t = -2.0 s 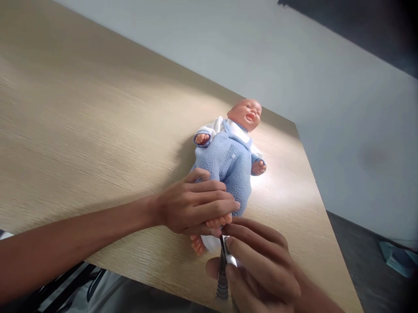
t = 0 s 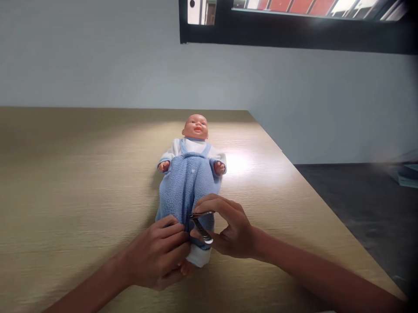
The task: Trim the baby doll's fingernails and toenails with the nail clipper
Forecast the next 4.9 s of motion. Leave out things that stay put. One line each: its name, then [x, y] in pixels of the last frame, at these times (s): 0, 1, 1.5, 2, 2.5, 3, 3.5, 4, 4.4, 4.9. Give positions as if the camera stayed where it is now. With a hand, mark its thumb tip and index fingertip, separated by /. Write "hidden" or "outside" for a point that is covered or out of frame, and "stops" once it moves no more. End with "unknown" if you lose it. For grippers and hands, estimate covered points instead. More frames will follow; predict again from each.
metal nail clipper: [201, 228] [209, 270] [215, 303] outside [183, 311] [181, 307] [177, 309] [184, 310] [187, 307] [177, 304]
baby doll in blue overalls: [190, 178] [194, 177] [193, 187] [193, 184] [191, 184] stops
left hand: [192, 258]/[188, 258] [189, 255]/[195, 242] [185, 261]/[201, 239] [185, 262]/[198, 243] [186, 258]/[197, 242] [186, 260]/[197, 241] [185, 262]/[197, 241] [182, 268]/[196, 241] [182, 271]/[196, 241] [182, 264]/[197, 240]

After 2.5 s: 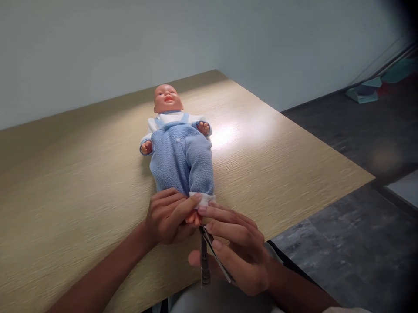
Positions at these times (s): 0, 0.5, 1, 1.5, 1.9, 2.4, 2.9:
metal nail clipper: [209, 253] [207, 252] [204, 255] [209, 252] [210, 247] [201, 250] [201, 240]
left hand: [198, 216]/[203, 199] [199, 217]/[204, 198] [198, 219]/[204, 199] [197, 224]/[203, 198] stops
right hand: [197, 256]/[213, 257] [191, 255]/[207, 258] [190, 247]/[199, 258] [192, 258]/[207, 250] [198, 255]/[204, 239] [190, 253]/[196, 240] [189, 248]/[199, 226]

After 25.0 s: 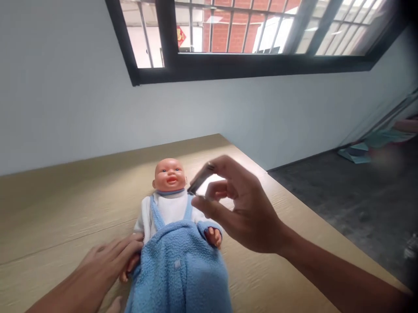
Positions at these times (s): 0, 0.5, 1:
metal nail clipper: [200, 181] [239, 220] [216, 252]
baby doll in blue overalls: [175, 243] [176, 245] [176, 235]
left hand: [125, 283]/[143, 241] [210, 241]/[216, 235] [211, 232]/[210, 240]
right hand: [191, 197]/[200, 182] [233, 228]/[239, 214] [216, 255]/[214, 244]

